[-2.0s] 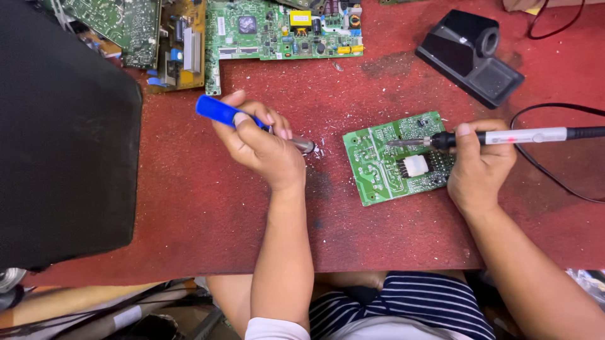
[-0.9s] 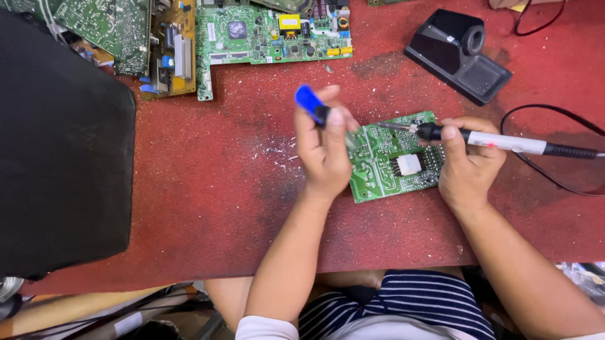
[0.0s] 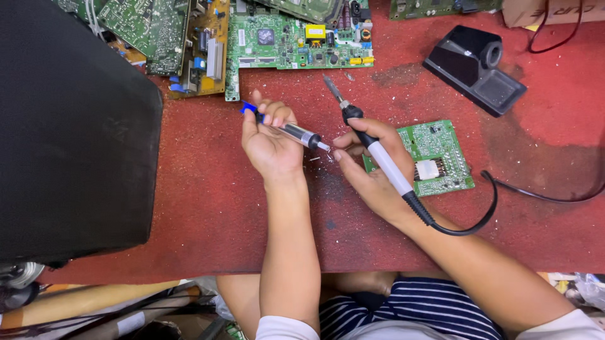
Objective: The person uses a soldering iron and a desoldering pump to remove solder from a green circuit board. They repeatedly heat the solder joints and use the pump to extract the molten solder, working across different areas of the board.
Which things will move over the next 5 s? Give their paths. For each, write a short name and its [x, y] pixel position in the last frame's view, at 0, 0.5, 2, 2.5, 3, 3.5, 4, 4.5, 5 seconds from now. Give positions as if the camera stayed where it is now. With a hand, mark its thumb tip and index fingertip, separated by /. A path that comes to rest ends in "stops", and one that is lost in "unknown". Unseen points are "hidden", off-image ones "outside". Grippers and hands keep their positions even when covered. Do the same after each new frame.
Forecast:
blue and silver desoldering pump: [284, 127] [289, 129] [311, 112] [311, 121] [316, 134] [320, 134] stops
black and white soldering iron: [376, 149] [363, 155] [482, 154] [481, 165] [475, 171] [470, 172] stops
green circuit board with white block: [418, 159] [418, 159] [412, 169] stops
left hand: [249, 110]/[255, 92] [262, 112]/[270, 95] [300, 99]/[295, 80] [293, 109]/[304, 92] [298, 125]/[307, 109] [308, 125]/[315, 108] [311, 125]/[318, 108] [313, 126]/[319, 108] [317, 127]/[321, 108]
right hand: [338, 151]/[353, 120] [325, 157]/[342, 129] [444, 151]/[445, 143] [452, 160]/[447, 154] [444, 164]/[444, 156] [439, 166]/[438, 158] stops

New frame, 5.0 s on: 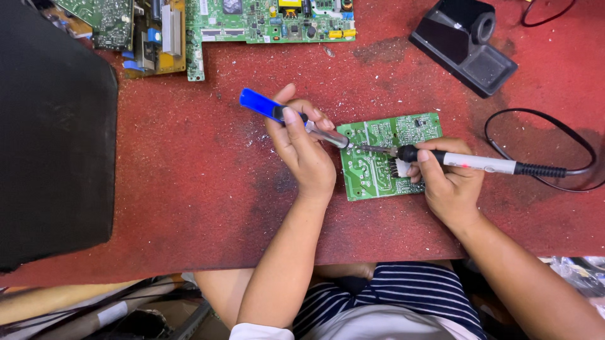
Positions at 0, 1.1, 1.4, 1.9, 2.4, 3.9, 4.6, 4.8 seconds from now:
blue and silver desoldering pump: [297, 120] [383, 113] [275, 119] [244, 134] [258, 125] [249, 133] stops
black and white soldering iron: [455, 160] [498, 145] [470, 158] [458, 163] [460, 163] [368, 161] stops
left hand: [288, 113]/[293, 90] [396, 123]/[381, 85] [268, 115]/[298, 117] [228, 123]/[217, 98] [223, 106]/[225, 85] [206, 120]/[211, 94] stops
right hand: [421, 152]/[420, 147] [473, 132]/[471, 131] [436, 148]/[435, 143] [422, 156]/[421, 150] [427, 155]/[426, 146] [334, 156]/[349, 129] stops

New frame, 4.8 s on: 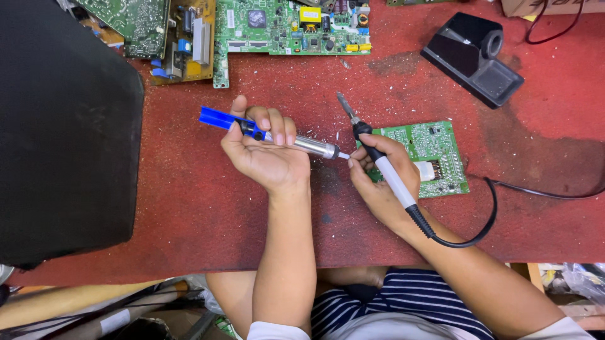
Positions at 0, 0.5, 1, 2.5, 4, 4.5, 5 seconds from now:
blue and silver desoldering pump: [273, 137] [271, 136] [279, 136] [278, 137] [281, 189] [284, 164] [291, 154]
black and white soldering iron: [383, 163] [387, 167] [386, 169] [386, 166] [390, 206] [390, 196] [433, 162]
left hand: [233, 124]/[240, 97] [227, 123]/[233, 98] [238, 119]/[245, 96] [238, 121]/[244, 97] [242, 169]/[251, 165] [248, 144]/[261, 129] [264, 130]/[281, 110]
right hand: [354, 156]/[366, 135] [359, 159]/[372, 138] [354, 165]/[369, 143] [353, 170]/[366, 143] [349, 217]/[367, 187] [352, 198]/[363, 175] [401, 157]/[410, 138]

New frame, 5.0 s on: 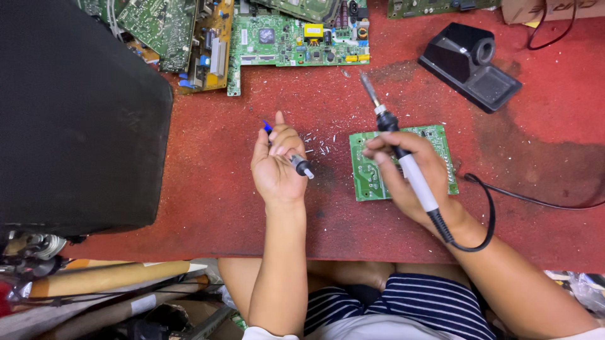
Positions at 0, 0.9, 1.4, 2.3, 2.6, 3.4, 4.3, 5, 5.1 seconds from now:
blue and silver desoldering pump: [288, 152] [270, 137] [266, 140] [280, 126] [294, 140] [308, 133] [314, 134] stops
black and white soldering iron: [406, 159] [507, 135] [509, 129] [528, 128] [487, 153] [465, 166] [461, 169] [455, 190] [454, 189]
left hand: [266, 131]/[279, 113] [213, 129]/[273, 140] [209, 145]/[276, 145] [272, 112]/[271, 98] [268, 118]/[280, 107] [315, 126]/[302, 107] [325, 126]/[311, 107] stops
right hand: [379, 154]/[385, 136] [500, 120]/[474, 109] [514, 117]/[483, 109] [513, 120]/[507, 116] [457, 149]/[456, 148] [428, 163]/[433, 157] [420, 167]/[427, 161] [416, 178]/[429, 172] [414, 179]/[428, 173]

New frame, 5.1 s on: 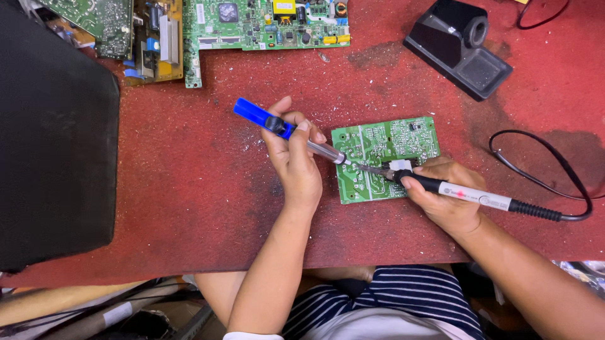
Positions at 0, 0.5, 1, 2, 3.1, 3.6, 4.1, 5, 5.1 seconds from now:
black and white soldering iron: [448, 189] [451, 179] [450, 181] [449, 186] [446, 193] [447, 195] [439, 205] [447, 191] [447, 191]
left hand: [305, 125]/[286, 103] [308, 125]/[289, 102] [306, 129]/[287, 105] [307, 130]/[289, 106] [314, 135]/[296, 108] stops
right hand: [405, 178]/[420, 171] [406, 172]/[417, 165] [406, 172]/[419, 166] [409, 172]/[417, 169] [409, 178]/[414, 176] [407, 182]/[414, 176] [399, 191]/[407, 185] [408, 175]/[416, 171] [408, 175]/[416, 171]

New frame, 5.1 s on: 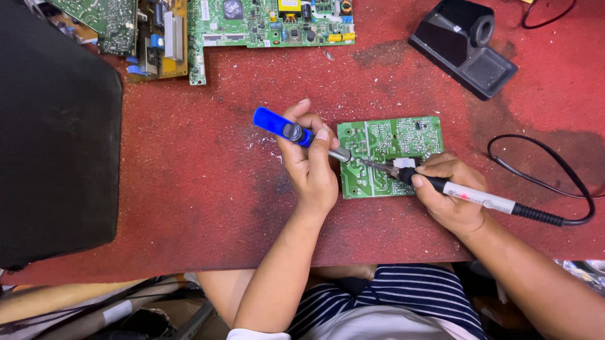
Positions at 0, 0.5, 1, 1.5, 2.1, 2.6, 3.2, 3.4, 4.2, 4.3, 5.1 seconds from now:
blue and silver desoldering pump: [303, 136] [303, 136] [301, 137] [306, 139] [387, 163] [255, 133] [265, 107] [285, 114] [327, 113] [330, 113] [374, 151]
black and white soldering iron: [453, 190] [452, 187] [454, 186] [456, 182] [493, 168] [501, 166] [535, 139] [513, 138] [489, 201] [502, 201] [525, 194]
left hand: [324, 130]/[304, 105] [321, 131]/[303, 106] [319, 134]/[302, 106] [325, 135]/[308, 107] [402, 164]/[398, 126] [221, 123]/[276, 140] [254, 96]/[254, 72] [272, 103]/[281, 82] [342, 106]/[327, 78] [344, 109]/[331, 79] [390, 152]/[384, 120]
right hand: [413, 174]/[421, 170] [415, 172]/[421, 168] [416, 169]/[424, 168] [418, 166]/[426, 166] [458, 147]/[465, 152] [467, 145]/[474, 150] [516, 116]/[516, 124] [493, 117]/[486, 120] [452, 184]/[462, 183] [463, 180]/[471, 183] [490, 176]/[492, 184]

